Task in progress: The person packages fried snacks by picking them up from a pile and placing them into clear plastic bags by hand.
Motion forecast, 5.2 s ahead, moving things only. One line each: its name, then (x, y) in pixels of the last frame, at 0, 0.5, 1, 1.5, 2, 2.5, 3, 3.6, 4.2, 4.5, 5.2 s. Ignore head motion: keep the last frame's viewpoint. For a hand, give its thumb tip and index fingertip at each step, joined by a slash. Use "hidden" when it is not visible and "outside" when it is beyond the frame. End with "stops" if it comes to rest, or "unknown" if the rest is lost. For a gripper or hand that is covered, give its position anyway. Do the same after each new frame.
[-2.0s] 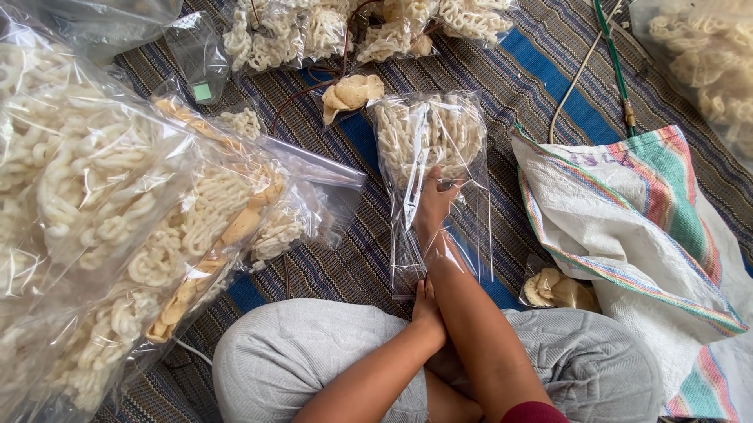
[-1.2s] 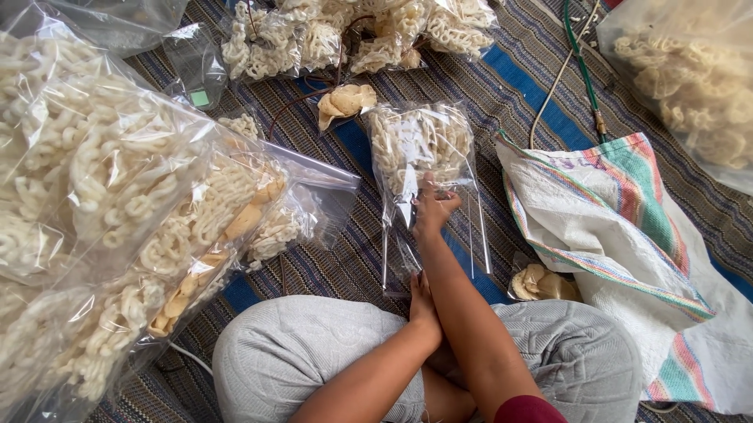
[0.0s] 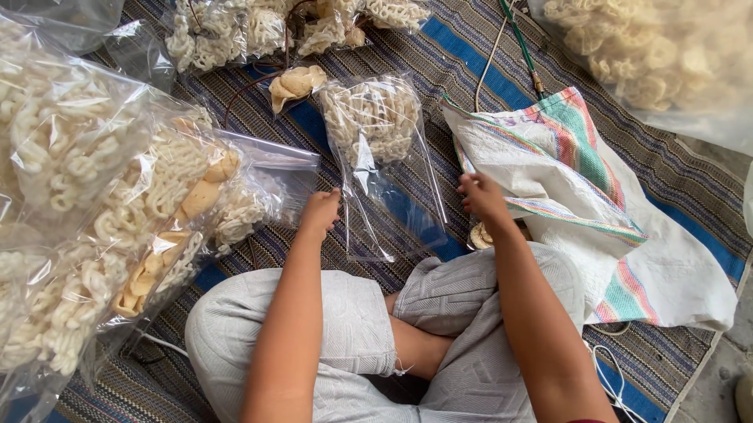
small packet of white curly crackers: hidden hidden hidden hidden hidden hidden hidden (344, 3) outside outside (402, 191)
left hand: (336, 190)/(335, 199) (345, 203)/(347, 208) (330, 206)/(334, 214) (330, 207)/(335, 215) (326, 206)/(331, 215) (332, 187)/(333, 192) (321, 186)/(329, 194) (335, 120)/(337, 114) (343, 48)/(347, 10) (339, 24)/(328, 7) (349, 205)/(349, 204)
right hand: (463, 174)/(464, 178) (432, 199)/(429, 209) (431, 204)/(430, 213) (429, 204)/(431, 217) (451, 203)/(449, 212) (438, 197)/(438, 205) (453, 184)/(447, 197) (452, 177)/(447, 195) (446, 170)/(437, 189) (448, 168)/(439, 188) (417, 225)/(421, 179)

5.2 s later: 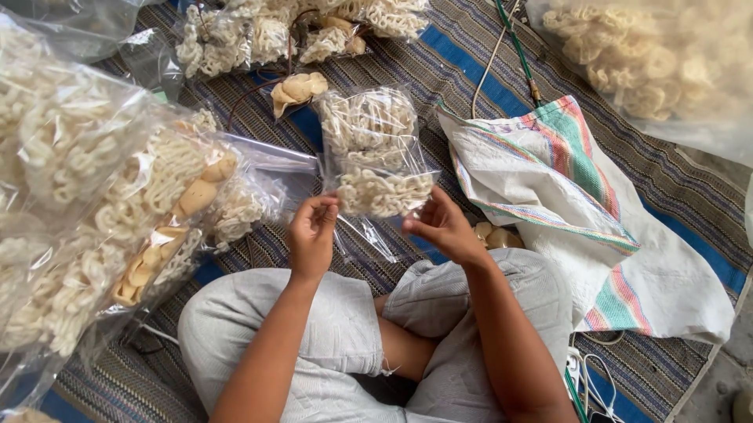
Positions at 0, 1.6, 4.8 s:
small packet of white curly crackers: (382, 192) (375, 198) (379, 218)
left hand: (335, 204)/(336, 204) (324, 199)/(326, 185) (336, 197)/(336, 200)
right hand: (402, 225)/(408, 182) (416, 212)/(420, 195) (549, 306)/(535, 264)

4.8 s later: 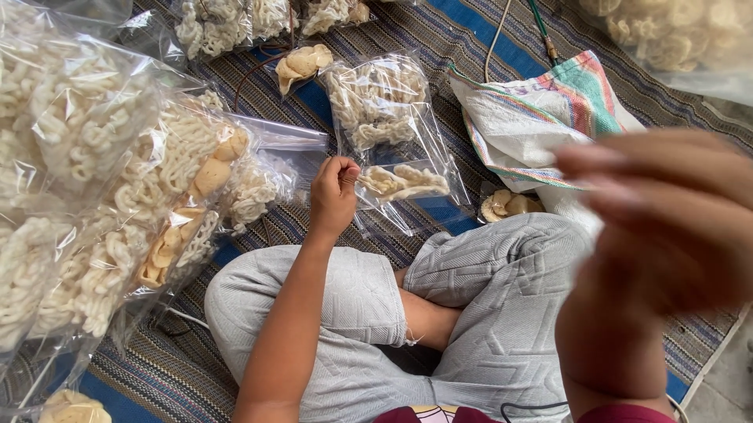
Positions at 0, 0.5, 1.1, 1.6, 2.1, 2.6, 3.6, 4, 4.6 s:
small packet of white curly crackers: (402, 183) (402, 178) (396, 178) (393, 195) (392, 197) (387, 190) (389, 199) (376, 190) (362, 180)
left hand: (355, 166)/(355, 171) (354, 155)/(352, 158) (352, 162)/(342, 156) (394, 179)/(393, 174) (393, 178)/(389, 174) (367, 169)/(366, 165) (382, 176)/(383, 178) (354, 164)/(353, 168) (325, 155)/(324, 162)
right hand: (630, 230)/(601, 195) (445, 153)/(441, 152) (437, 154)/(431, 160) (395, 183)/(388, 178) (394, 186)/(392, 178) (405, 182)/(400, 179) (396, 185)/(395, 184) (399, 180)/(400, 180) (421, 163)/(420, 165)

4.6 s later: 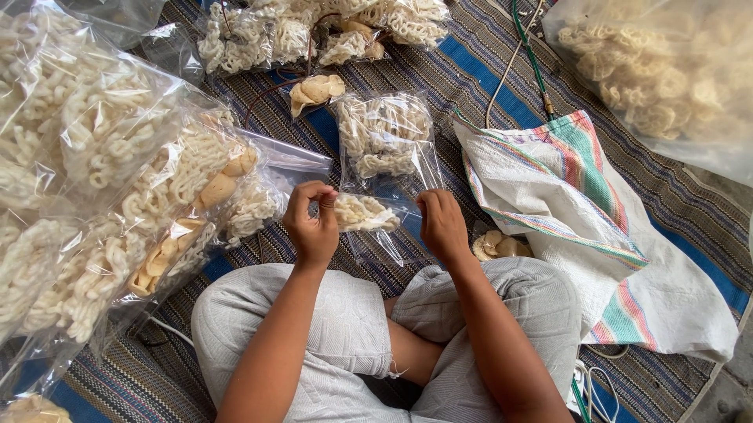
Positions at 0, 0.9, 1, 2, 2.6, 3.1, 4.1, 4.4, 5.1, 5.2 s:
small packet of white curly crackers: (364, 213) (392, 225) (382, 233) (392, 226) (388, 226) (372, 200) (393, 213) (387, 212) (396, 210) (397, 216)
left hand: (332, 187)/(330, 194) (371, 197)/(366, 186) (366, 195)/(368, 195) (385, 207)/(387, 207) (375, 201)/(379, 202) (315, 178)/(321, 178) (366, 193)/(366, 186) (357, 186)/(359, 183) (374, 199)/(377, 198) (387, 207)/(390, 205)
right hand: (420, 202)/(419, 203) (396, 216)/(397, 213) (392, 224)/(394, 215) (405, 217)/(405, 204) (416, 210)/(417, 210) (444, 200)/(428, 201) (437, 200)/(435, 196) (436, 197)/(431, 200) (423, 205)/(422, 192) (409, 212)/(409, 201)

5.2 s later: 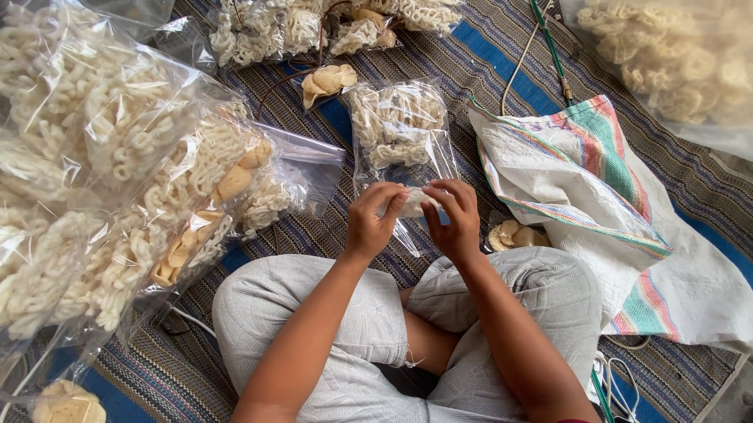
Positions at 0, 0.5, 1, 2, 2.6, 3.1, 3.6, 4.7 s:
large clear plastic bag of snack packets: (404, 157) (404, 157) (404, 157) (402, 163) (403, 169) (404, 173) (398, 165) (401, 159)
small packet of white curly crackers: (411, 203) (412, 208) (378, 187) (506, 248) (490, 295) (439, 268) (424, 199) (430, 181)
left hand: (401, 194)/(404, 193) (403, 195)/(405, 197) (327, 168)/(335, 170) (419, 254)/(444, 242) (415, 230)/(431, 212) (422, 217)/(442, 208) (420, 206)/(431, 192) (423, 213)/(449, 196)
right hand: (423, 199)/(423, 188) (424, 199)/(424, 198) (456, 185)/(457, 191) (533, 280)/(533, 257) (504, 319)/(514, 288) (436, 286)/(447, 265) (432, 238)/(424, 222) (424, 233)/(428, 227)

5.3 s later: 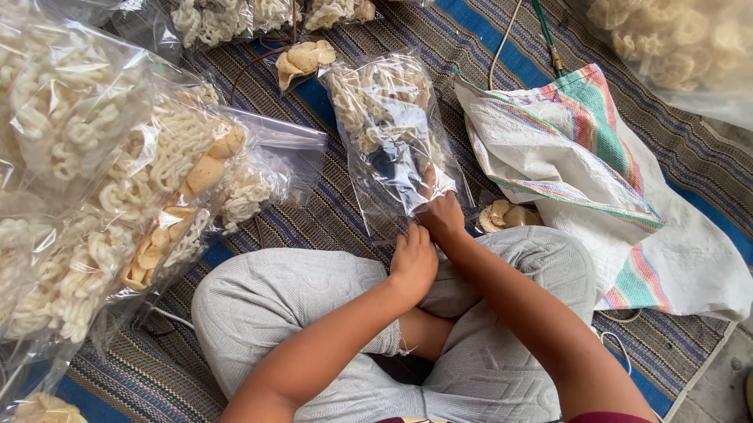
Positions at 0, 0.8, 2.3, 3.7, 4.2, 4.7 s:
small packet of white curly crackers: (329, 13) (329, 13) (329, 13) (329, 13) (344, 7) outside
left hand: (427, 256)/(422, 240) (418, 260)/(429, 233) (417, 258)/(419, 245) (367, 103)/(373, 105) (342, 48)/(354, 29) (340, 31)/(346, 6)
right hand: (426, 206)/(427, 177) (430, 195)/(425, 179) (427, 209)/(427, 188) (418, 331)/(407, 338) unknown

